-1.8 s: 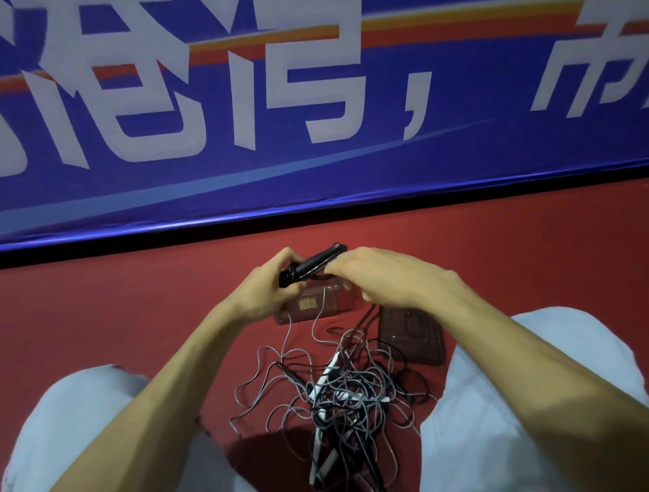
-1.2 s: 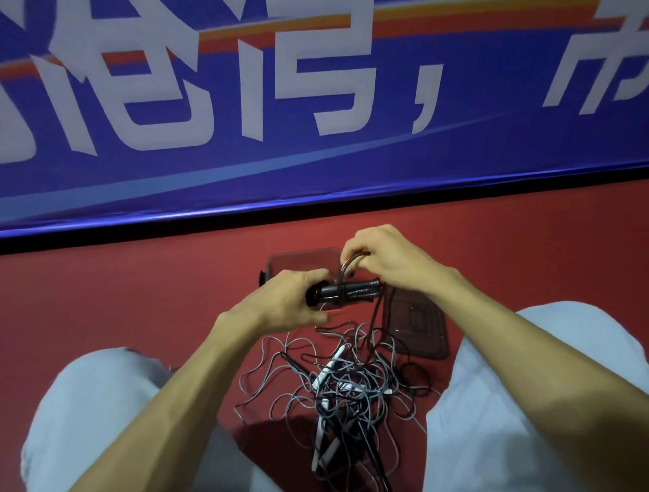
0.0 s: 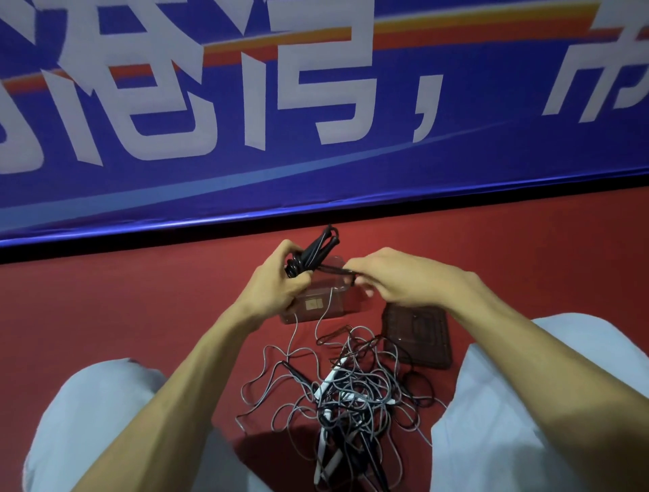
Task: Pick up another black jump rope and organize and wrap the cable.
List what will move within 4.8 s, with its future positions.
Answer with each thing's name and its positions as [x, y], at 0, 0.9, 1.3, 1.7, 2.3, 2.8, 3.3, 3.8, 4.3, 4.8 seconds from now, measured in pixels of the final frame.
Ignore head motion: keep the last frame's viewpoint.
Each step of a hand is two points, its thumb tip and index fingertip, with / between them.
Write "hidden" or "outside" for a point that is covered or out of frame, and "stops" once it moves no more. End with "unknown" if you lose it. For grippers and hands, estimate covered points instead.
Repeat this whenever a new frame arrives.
black jump rope: [306, 260] [326, 301] [315, 258] [307, 260] [320, 308] [329, 302] [291, 265] [300, 273] [330, 320] [315, 274]
left hand: [311, 273]/[307, 262] [350, 320]/[328, 308] [319, 264]/[325, 249] [314, 267]/[308, 262] [326, 322]/[325, 302] [357, 322]/[353, 295] [297, 247]/[311, 252] [311, 285]/[309, 271] [335, 338]/[338, 321] [322, 272]/[328, 273]
right hand: [365, 277]/[354, 285] [332, 275]/[332, 281] [349, 240]/[341, 245] [345, 303]/[338, 294] [333, 306]/[326, 298] [328, 272]/[346, 277] [329, 255]/[316, 254] [344, 285]/[339, 286] [330, 298]/[333, 288] [345, 274]/[337, 279]

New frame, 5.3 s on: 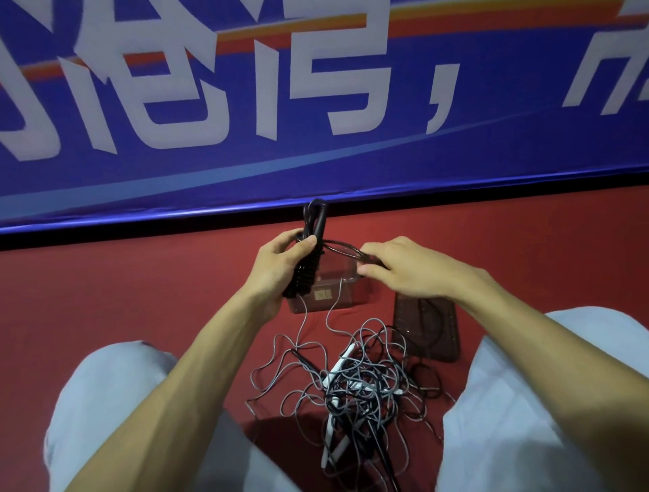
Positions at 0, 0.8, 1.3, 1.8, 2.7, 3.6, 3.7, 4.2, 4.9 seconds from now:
black jump rope: [306, 256] [340, 285] [328, 260] [319, 268] [347, 296] [323, 273] [318, 271] [320, 277] [328, 271]
left hand: [316, 239]/[317, 234] [349, 305]/[346, 282] [338, 254]/[338, 236] [332, 252]/[334, 242] [358, 313]/[363, 300] [333, 254]/[341, 239] [326, 246]/[331, 235] [336, 294]/[340, 266] [342, 258]/[350, 238]
right hand: [358, 267]/[366, 271] [342, 255]/[355, 258] [357, 240]/[364, 268] [354, 271]/[352, 271] [346, 276]/[355, 269] [353, 252]/[359, 271] [352, 256]/[365, 278] [348, 273]/[345, 278] [364, 244]/[350, 243]

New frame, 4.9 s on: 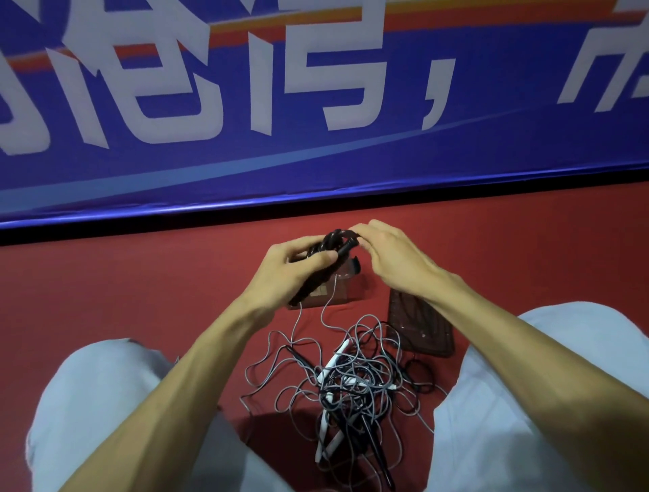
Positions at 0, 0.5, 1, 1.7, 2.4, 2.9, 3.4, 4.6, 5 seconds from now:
black jump rope: [320, 267] [297, 258] [314, 277] [326, 274] [303, 269] [302, 273] [315, 277] [309, 247] [312, 251]
left hand: [335, 254]/[343, 233] [306, 230]/[305, 213] [324, 287]/[334, 258] [343, 276]/[352, 241] [316, 234]/[320, 225] [310, 235]/[322, 236] [327, 244]/[334, 238] [327, 245]/[320, 221] [330, 255]/[326, 226]
right hand: [357, 239]/[344, 239] [342, 243]/[367, 270] [325, 294]/[342, 296] [345, 242]/[345, 254] [343, 247]/[337, 228] [356, 233]/[349, 201] [344, 217]/[335, 205] [338, 230]/[340, 223] [340, 237]/[342, 221]

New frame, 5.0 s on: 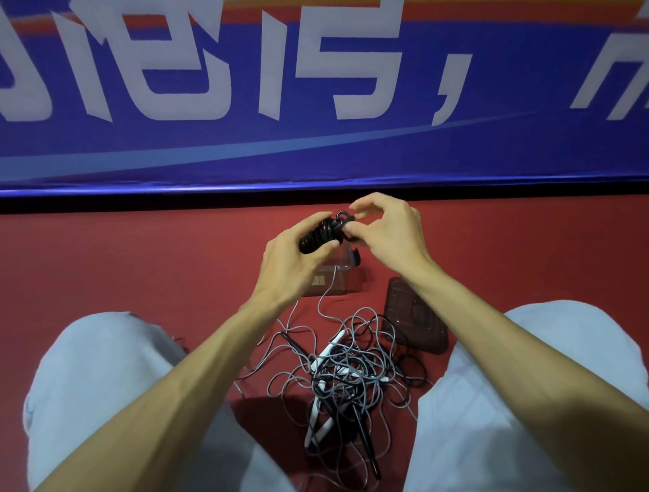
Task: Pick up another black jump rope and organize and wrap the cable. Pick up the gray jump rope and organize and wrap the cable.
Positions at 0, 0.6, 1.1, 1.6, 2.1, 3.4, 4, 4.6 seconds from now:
black jump rope: [318, 237] [319, 248] [327, 252] [285, 273] [242, 313] [218, 374] stops
gray jump rope with black handles: [294, 345] [294, 345] [294, 345] [294, 345] [294, 345] [279, 329] [307, 236] [342, 234]
left hand: [336, 243]/[334, 213] [333, 256]/[337, 227] [335, 252]/[344, 236] [296, 276]/[300, 245] [249, 310]/[246, 314] [258, 334]/[260, 334] [302, 255]/[303, 244] [342, 248]/[343, 232]
right hand: [347, 226]/[350, 210] [347, 217]/[357, 225] [375, 210]/[365, 225] [324, 212]/[320, 224] [270, 271]/[264, 272] [286, 335]/[284, 334] [304, 229]/[311, 230] [359, 196]/[365, 202]

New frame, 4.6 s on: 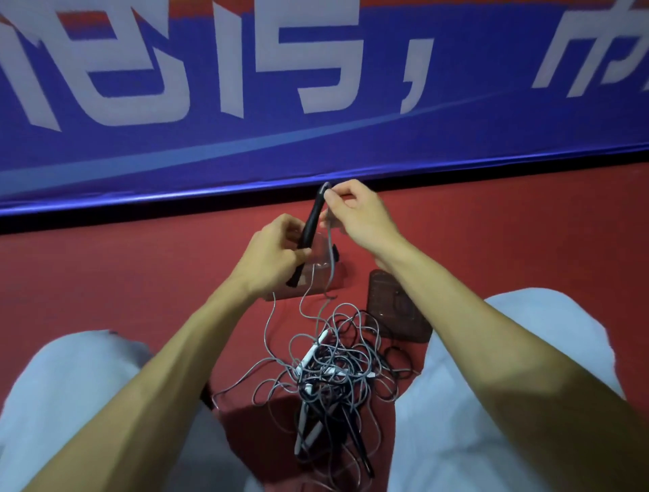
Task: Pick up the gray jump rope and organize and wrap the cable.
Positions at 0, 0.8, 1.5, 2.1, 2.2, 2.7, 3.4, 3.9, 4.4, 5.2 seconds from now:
gray jump rope with black handles: [307, 236] [218, 232] [290, 267] [234, 233] [231, 232] [289, 274] [248, 219] [239, 239] [297, 268] [222, 217]
left hand: [310, 251]/[309, 233] [227, 212]/[228, 214] [302, 254]/[302, 257] [238, 215]/[241, 217] [234, 213]/[236, 215] [305, 267]/[312, 268] [246, 198]/[250, 203] [243, 216]/[248, 217] [313, 256]/[316, 261] [225, 202]/[228, 201]
right hand: [322, 194]/[328, 200] [302, 244]/[297, 248] [356, 187]/[347, 181] [291, 258]/[284, 262] [297, 251]/[288, 255] [342, 198]/[337, 198] [306, 273]/[287, 254] [317, 228]/[310, 224] [353, 188]/[350, 189] [285, 273]/[282, 277]

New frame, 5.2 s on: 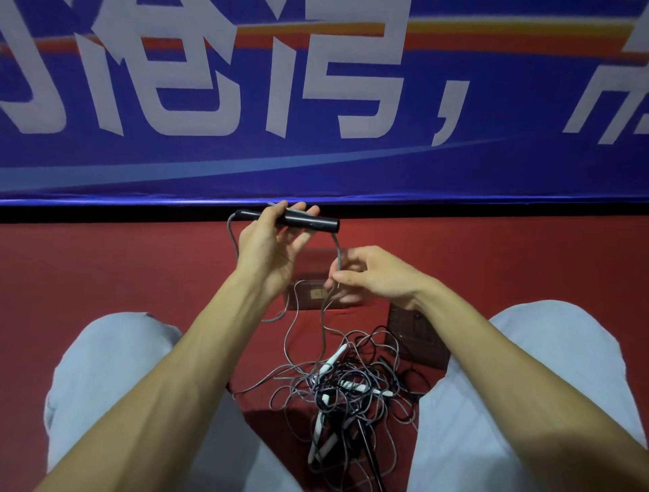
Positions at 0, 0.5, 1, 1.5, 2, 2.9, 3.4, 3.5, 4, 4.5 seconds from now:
gray jump rope with black handles: [289, 218] [326, 275] [339, 264] [317, 229] [312, 252] [322, 241] [320, 260] [333, 270] [341, 262] [293, 226]
left hand: [290, 206]/[293, 206] [335, 268]/[346, 274] [346, 255]/[358, 253] [317, 204]/[321, 203] [316, 245]/[331, 236] [324, 222]/[327, 219] [332, 252]/[341, 245] [346, 266]/[358, 264] [355, 251]/[358, 257] [298, 203]/[302, 211]
right hand: [332, 275]/[330, 278] [391, 210]/[382, 210] [400, 209]/[397, 209] [356, 284]/[336, 281] [374, 228]/[364, 224] [353, 288]/[337, 285] [366, 236]/[358, 233] [372, 227]/[364, 224] [387, 209]/[383, 208] [344, 270]/[339, 272]

